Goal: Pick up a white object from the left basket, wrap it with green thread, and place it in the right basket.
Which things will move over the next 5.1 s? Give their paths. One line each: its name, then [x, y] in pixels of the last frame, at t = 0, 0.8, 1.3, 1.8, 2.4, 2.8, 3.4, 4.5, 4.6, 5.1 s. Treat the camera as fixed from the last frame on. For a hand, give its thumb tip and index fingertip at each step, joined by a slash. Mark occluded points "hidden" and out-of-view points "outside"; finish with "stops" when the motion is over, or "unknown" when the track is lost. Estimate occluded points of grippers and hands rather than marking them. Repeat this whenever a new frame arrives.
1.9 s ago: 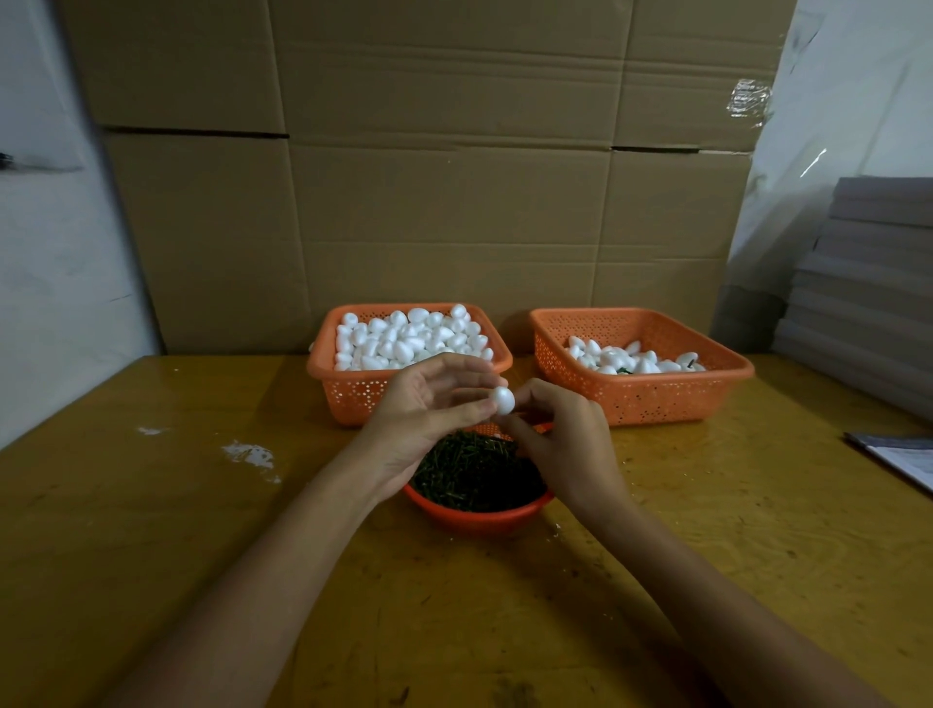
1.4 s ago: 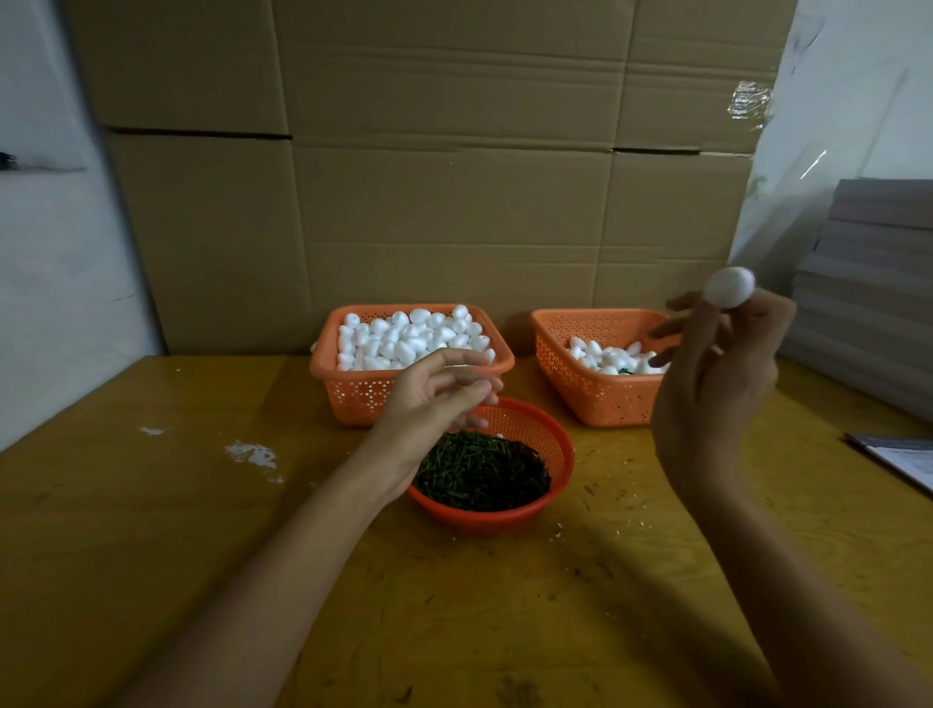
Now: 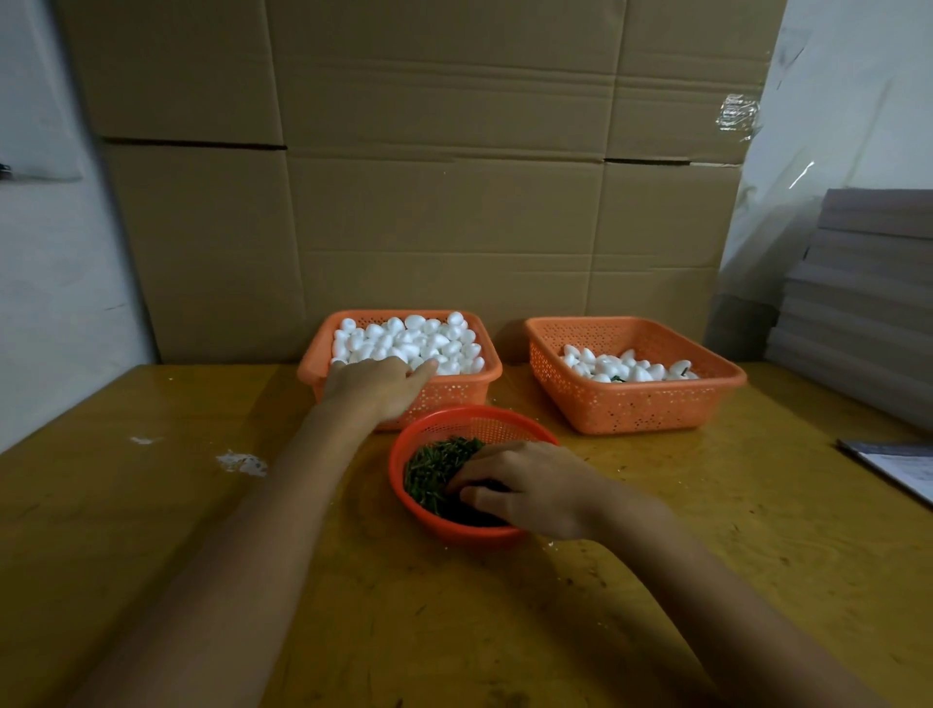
white foam bud: hidden [395, 324] [445, 380] [447, 391] [451, 400] [454, 405] [460, 406] [452, 389] [455, 390] [460, 393]
short green stem: hidden hidden hidden hidden hidden hidden hidden [492, 424] [486, 418] [485, 403]
left hand: [433, 359]/[405, 378] [408, 336]/[387, 308] [441, 380]/[447, 357] [439, 391]/[454, 369] [448, 417]/[453, 380] [459, 430]/[457, 384] [469, 431]/[462, 385] [447, 381]/[450, 369] [449, 382]/[449, 369] [455, 391]/[451, 377]
right hand: [466, 487]/[450, 478] [465, 486]/[451, 479] [467, 481]/[454, 466] [467, 495]/[450, 478] [470, 500]/[465, 486] [467, 499]/[463, 489] [468, 497]/[462, 490] [498, 414]/[497, 418] [498, 414]/[496, 416] [500, 413]/[501, 409]

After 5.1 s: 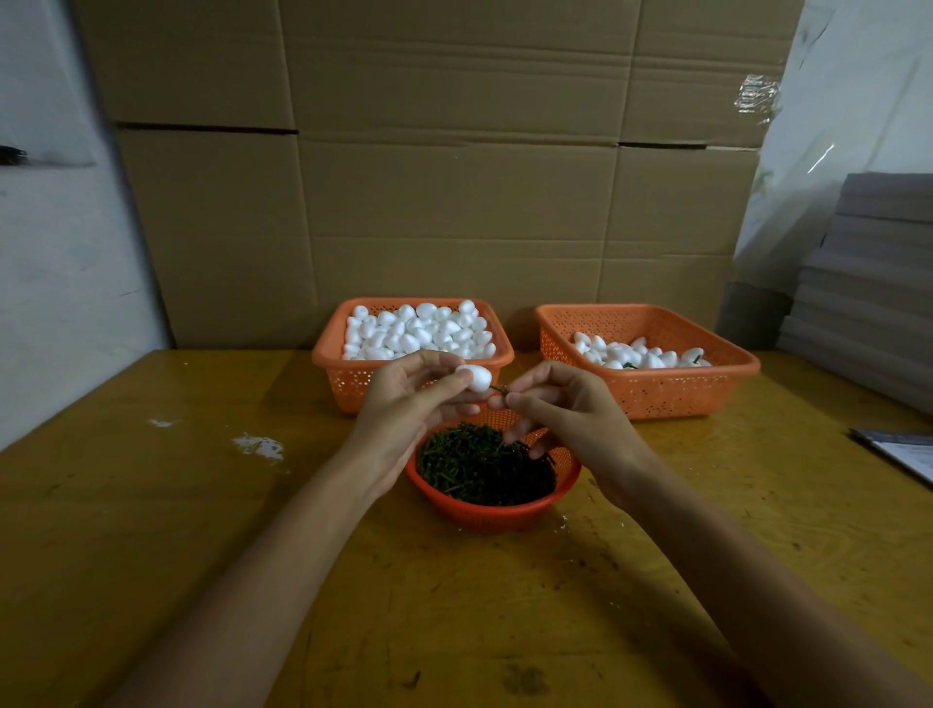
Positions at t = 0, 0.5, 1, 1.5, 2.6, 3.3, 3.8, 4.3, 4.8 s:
white foam bud: [474, 378] [491, 397] [500, 411] [654, 277] hidden hidden hidden hidden hidden
short green stem: [499, 388] [505, 410] hidden hidden hidden hidden hidden hidden hidden
left hand: [469, 375]/[465, 362] [490, 396]/[483, 377] [508, 417]/[498, 373] [498, 404]/[500, 387] [495, 405]/[500, 387] [429, 384]/[399, 389] [429, 385]/[380, 411] [419, 381]/[371, 401] [417, 373]/[373, 386]
right hand: [513, 398]/[514, 394] [509, 411]/[515, 403] [503, 416]/[510, 397] [649, 310]/[663, 305] [490, 459]/[491, 463] stops

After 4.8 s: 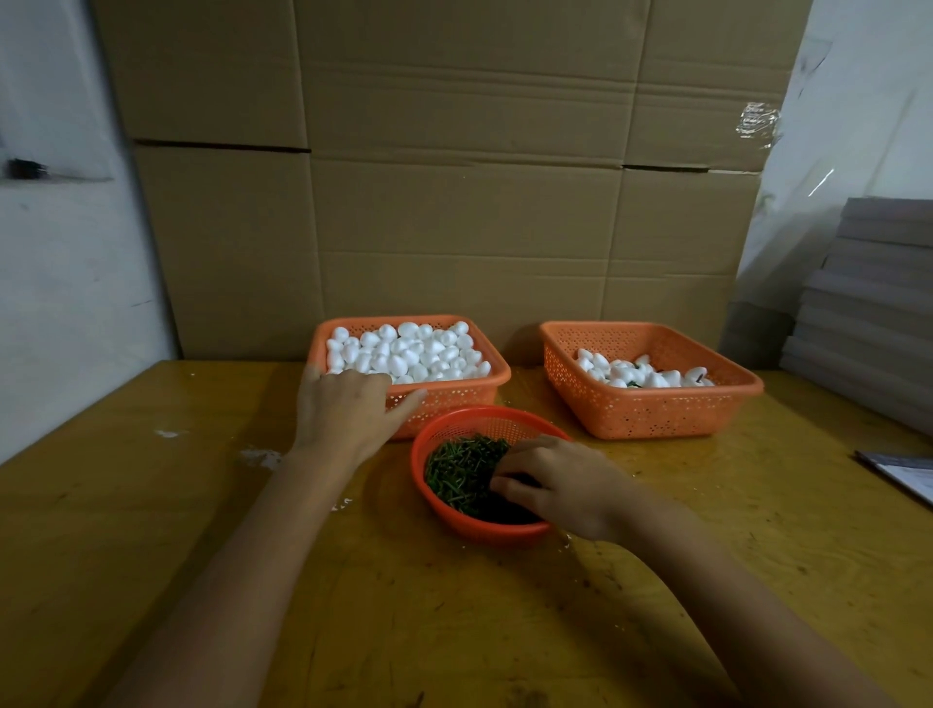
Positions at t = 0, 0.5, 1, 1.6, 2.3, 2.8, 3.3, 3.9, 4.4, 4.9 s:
white foam bud: hidden hidden hidden hidden hidden [410, 346] [440, 376] [470, 395] stops
left hand: [423, 388]/[379, 401] [398, 408]/[381, 391] [403, 414]/[390, 405] [405, 417]/[402, 398] [436, 409]/[399, 391] [414, 354]/[417, 344] [438, 364]/[454, 369] [458, 390]/[474, 378] [469, 407]/[460, 371] [470, 416]/[470, 381]
right hand: [495, 479]/[492, 478] [497, 479]/[493, 478] [497, 478]/[493, 477] [496, 478]/[492, 477] [496, 478]/[489, 475] [500, 494]/[493, 484] [515, 411]/[511, 409] stops

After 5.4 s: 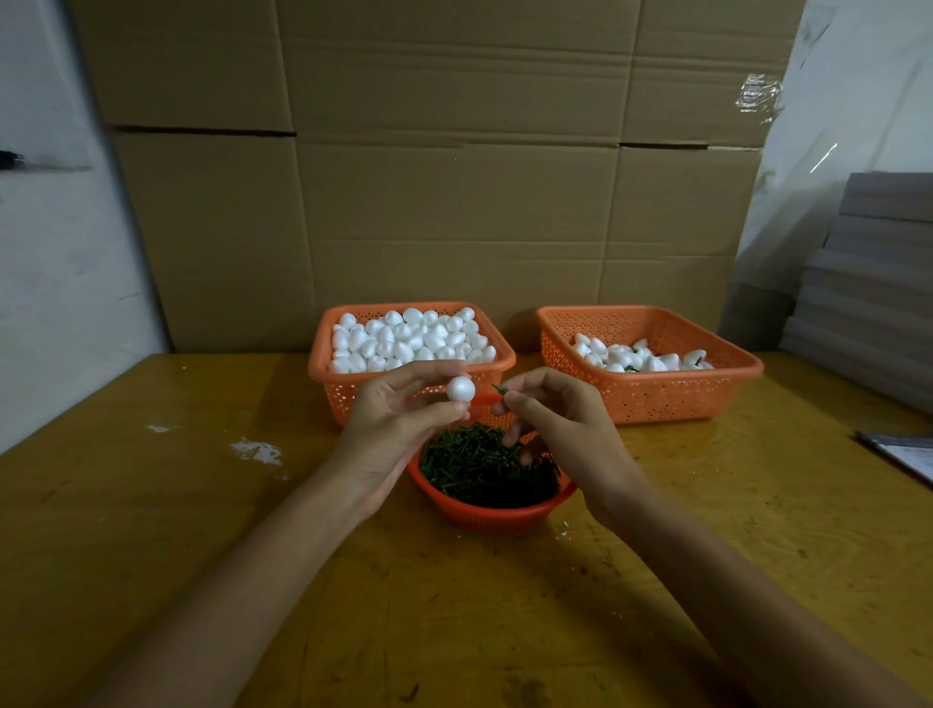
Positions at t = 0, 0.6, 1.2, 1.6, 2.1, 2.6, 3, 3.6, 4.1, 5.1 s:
white foam bud: [461, 390] [458, 389] [455, 382] [474, 398] [483, 407] [571, 333] [847, 239] hidden hidden hidden
short green stem: [499, 388] [497, 390] [480, 398] hidden hidden hidden hidden hidden hidden hidden
left hand: [471, 407]/[468, 367] [472, 404]/[467, 370] [452, 375]/[451, 358] [476, 400]/[472, 381] [489, 419]/[484, 388] [484, 416]/[478, 377] [504, 435]/[506, 418] [501, 442]/[509, 431] [489, 433]/[497, 413] [414, 360]/[389, 378]
right hand: [514, 396]/[506, 397] [511, 399]/[503, 397] [496, 410]/[500, 404] [493, 414]/[500, 408] [491, 421]/[509, 403] [575, 350]/[593, 337] [856, 266]/[859, 274] [621, 372]/[616, 362] [487, 467]/[473, 460] [488, 466]/[472, 463]

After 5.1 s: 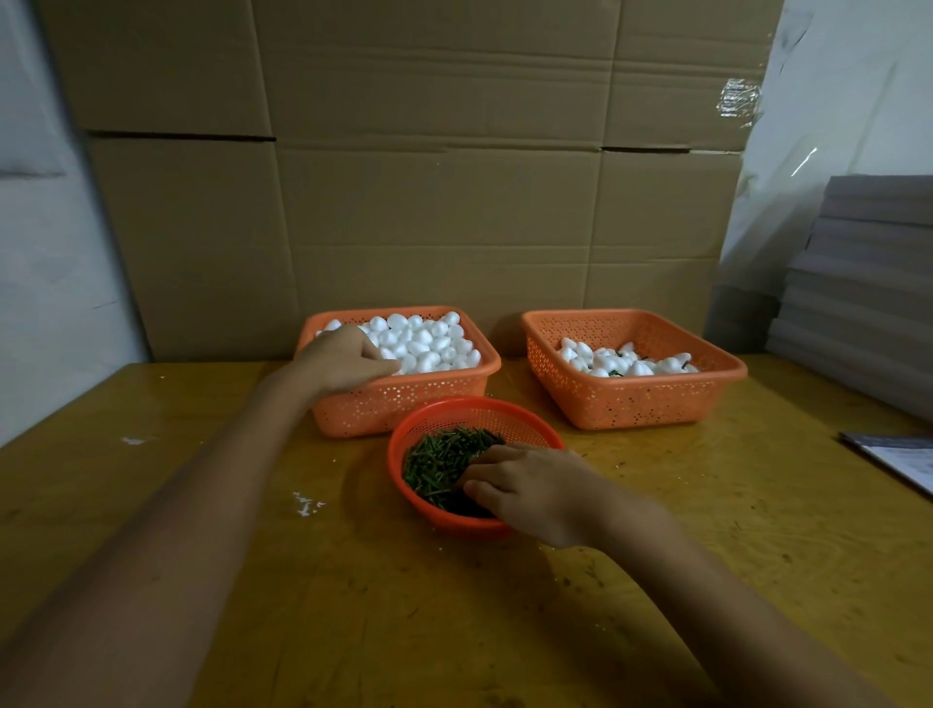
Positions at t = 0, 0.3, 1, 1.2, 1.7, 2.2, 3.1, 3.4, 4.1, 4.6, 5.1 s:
white foam bud: hidden [368, 332] [434, 406] [438, 415] [439, 410] [441, 423] [439, 423] [440, 414] [442, 405] [443, 412] [446, 417]
short green stem: hidden hidden [466, 466] [479, 422] [488, 423] [489, 439] [490, 437] [487, 430] [476, 437] [473, 423] [475, 416]
left hand: [396, 367]/[370, 386] [382, 340]/[382, 315] [445, 418]/[439, 390] [446, 427]/[432, 404] [447, 425]/[441, 396] [442, 446]/[442, 418] [445, 443]/[453, 407] [450, 431]/[447, 389] [446, 413]/[443, 381] [443, 404]/[439, 402] [458, 426]/[441, 402]
right hand: [470, 475]/[455, 472] [472, 477]/[457, 472] [482, 463]/[467, 462] [488, 425]/[489, 429] [501, 422]/[510, 428] [497, 437]/[477, 425] [500, 428]/[499, 449] [493, 423]/[507, 449] [488, 440]/[476, 430] [487, 429]/[490, 423] [488, 424]/[493, 420]

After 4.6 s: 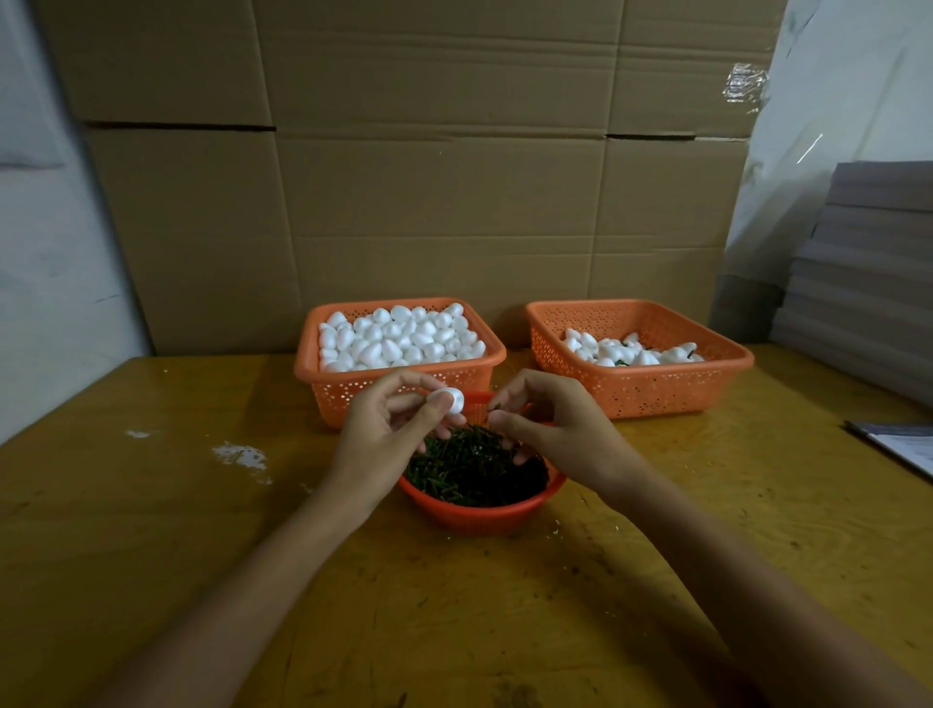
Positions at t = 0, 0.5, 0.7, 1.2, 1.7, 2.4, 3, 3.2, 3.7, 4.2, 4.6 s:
orange basket full of white foam buds: [399, 359] [399, 359] [399, 359] [399, 359] [399, 359] [399, 359] [399, 359] [373, 354] [379, 354] [394, 349] [410, 355]
white foam bud: [450, 401] [453, 407] [448, 407] [454, 417] [458, 414] [652, 346] hidden hidden hidden hidden hidden
left hand: [450, 393]/[446, 391] [466, 415]/[448, 392] [463, 414]/[443, 393] [467, 428]/[448, 402] [474, 432]/[453, 389] [458, 403]/[459, 415] [422, 378]/[409, 353] [400, 342]/[383, 352] [409, 355]/[385, 380] [438, 368]/[444, 371] [445, 359]/[452, 338]
right hand: [494, 419]/[497, 413] [495, 414]/[500, 409] [496, 413]/[494, 407] [485, 428]/[495, 417] [487, 425]/[498, 414] [656, 354]/[637, 337] [454, 472]/[443, 454] stops

